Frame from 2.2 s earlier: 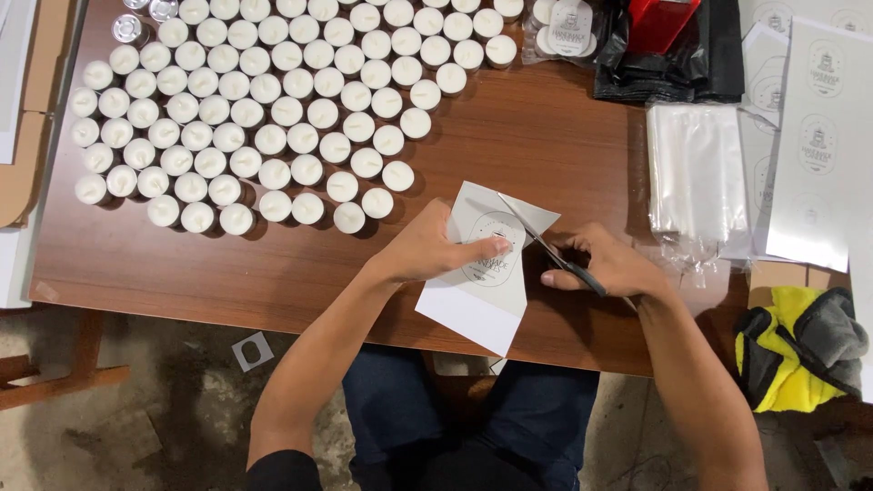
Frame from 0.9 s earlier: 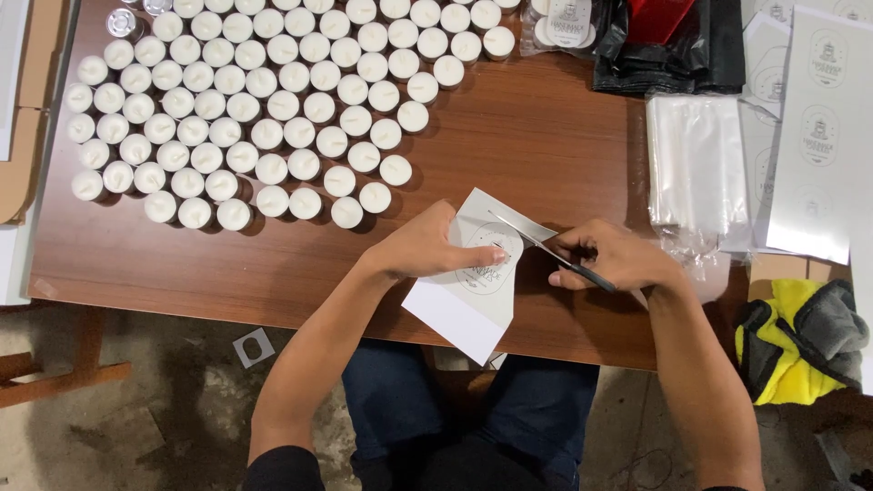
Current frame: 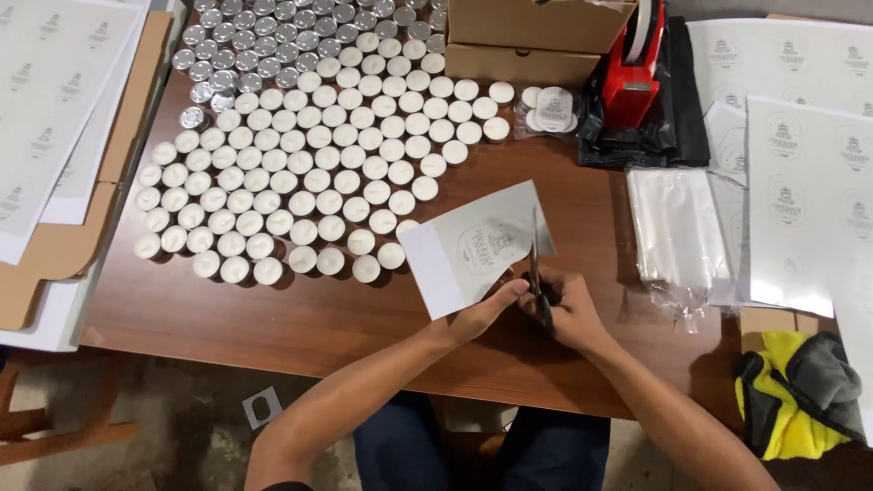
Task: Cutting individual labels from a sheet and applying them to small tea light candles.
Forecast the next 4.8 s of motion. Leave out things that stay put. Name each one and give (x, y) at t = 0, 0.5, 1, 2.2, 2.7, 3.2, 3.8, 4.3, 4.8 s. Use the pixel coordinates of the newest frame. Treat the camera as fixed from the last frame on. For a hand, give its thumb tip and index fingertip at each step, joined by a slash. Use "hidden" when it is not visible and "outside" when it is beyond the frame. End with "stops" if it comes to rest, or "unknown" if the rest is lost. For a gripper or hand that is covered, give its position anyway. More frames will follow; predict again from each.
left hand: (524, 289)/(522, 268) (511, 250)/(510, 261) (507, 254)/(508, 281) (510, 256)/(510, 276) (515, 265)/(508, 281) (512, 271)/(503, 270) (505, 274)/(498, 274) stops
right hand: (508, 296)/(529, 308) (500, 299)/(520, 313) (509, 300)/(525, 317) (519, 304)/(536, 316) (519, 304)/(539, 316) (521, 304)/(542, 316) (525, 308)/(544, 319) (527, 307)/(548, 318) (527, 311)/(552, 320)

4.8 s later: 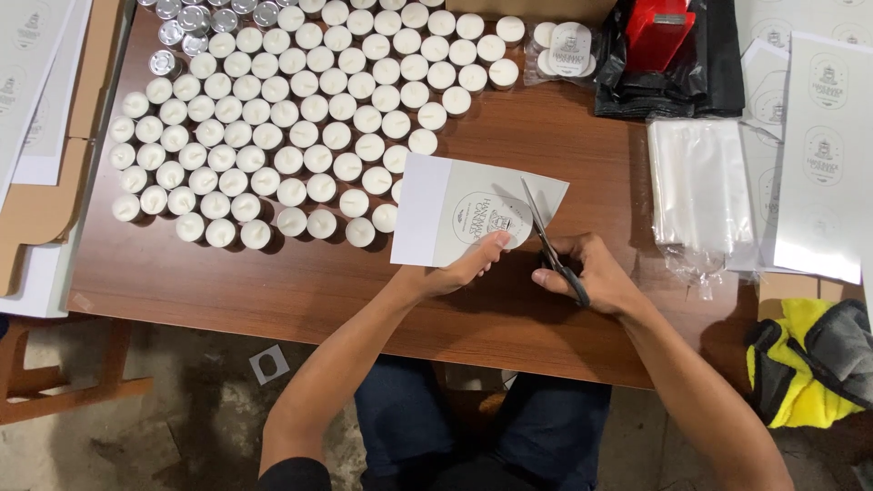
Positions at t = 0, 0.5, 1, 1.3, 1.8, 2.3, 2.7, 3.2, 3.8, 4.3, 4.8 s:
black-handled scissors: (548, 248) (549, 250) (550, 252) (550, 252) (530, 254) (533, 252) (535, 252) (535, 254) (533, 258) (533, 258) (534, 251)
sheet piece with one printed oval label: (472, 213) (471, 213) (472, 212) (469, 211) (453, 197) (454, 197) (455, 195) (453, 192) (453, 192) (455, 189) (462, 177)
left hand: (507, 244)/(500, 244) (505, 244)/(500, 246) (505, 251)/(500, 252) (499, 252)/(496, 250) (508, 224)/(506, 236) (506, 219)/(504, 233) (509, 219)/(506, 236) (507, 224)/(504, 227) (503, 228)/(499, 234) (503, 226)/(498, 238) (501, 210)/(506, 228)
right hand: (531, 277)/(557, 287) (535, 278)/(562, 288) (537, 279)/(565, 287) (538, 277)/(566, 285) (511, 277)/(538, 286) (516, 276)/(544, 284) (519, 277)/(548, 289) (519, 280)/(546, 288) (519, 284)/(547, 292) (519, 282)/(547, 291) (516, 274)/(545, 285)

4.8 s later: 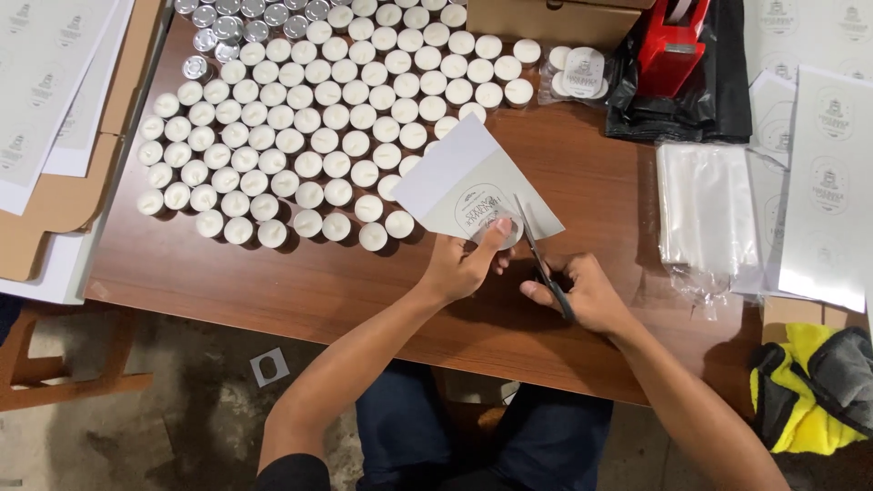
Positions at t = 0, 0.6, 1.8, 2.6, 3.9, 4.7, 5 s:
sheet piece with one printed oval label: (475, 188) (479, 187) (486, 192) (493, 197) (499, 206) (493, 212) (492, 212)
left hand: (511, 221)/(514, 239) (511, 224)/(509, 244) (514, 233)/(509, 259) (520, 237)/(511, 264) (527, 245)/(516, 275) (510, 219)/(516, 207) (514, 217)/(517, 225)

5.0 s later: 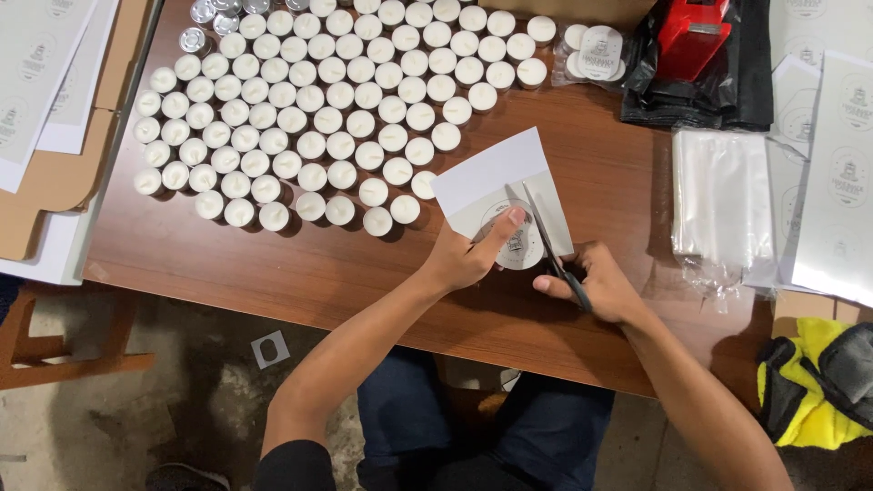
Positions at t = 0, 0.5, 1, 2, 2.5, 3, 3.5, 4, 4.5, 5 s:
sheet piece with one printed oval label: (503, 199) (505, 197) (462, 170) (508, 210) (508, 210) (509, 210) (510, 212) (509, 212) (508, 211) (519, 187)
left hand: (526, 205)/(529, 213) (518, 203)/(527, 213) (480, 177)/(490, 163) (523, 221)/(534, 211) (524, 223)/(537, 213) (524, 222)/(537, 211) (520, 229)/(533, 218) (521, 228)/(533, 220) (518, 229)/(530, 221) (522, 210)/(527, 232)
right hand: (532, 280)/(558, 292) (531, 281)/(552, 296) (551, 307)/(568, 311) (543, 297)/(565, 295) (540, 297)/(567, 296) (539, 295)/(564, 297) (541, 294)/(570, 295) (540, 293)/(575, 294) (537, 295)/(575, 296) (536, 279)/(570, 287)

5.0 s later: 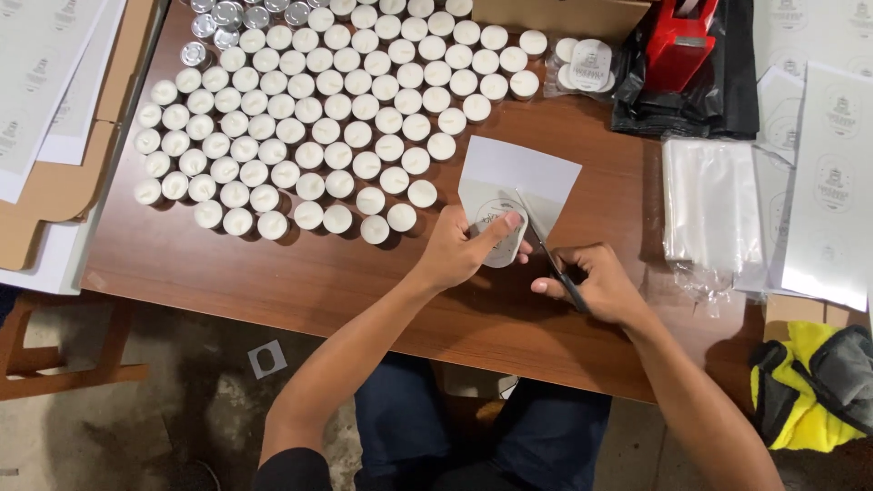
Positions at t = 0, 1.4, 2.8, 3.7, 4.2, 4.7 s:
left hand: (517, 218)/(522, 240) (512, 230)/(518, 246) (510, 207)/(517, 215) (515, 215)/(518, 225) stops

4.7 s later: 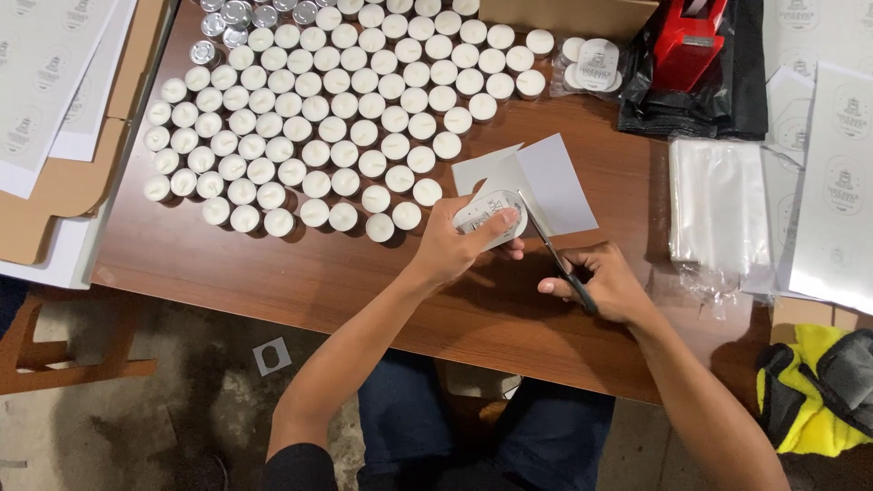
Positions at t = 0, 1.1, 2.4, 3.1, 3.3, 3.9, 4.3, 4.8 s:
sheet piece with one printed oval label: (522, 195) (518, 201) (513, 213) (514, 199) (513, 202) (514, 202) (514, 202) (505, 207)
left hand: (524, 216)/(520, 228) (518, 223)/(521, 232) (508, 239)/(511, 242) (526, 209)/(524, 209) (529, 210)/(520, 211) (538, 214)/(523, 220) (535, 214)/(519, 221) (516, 226)/(506, 230)

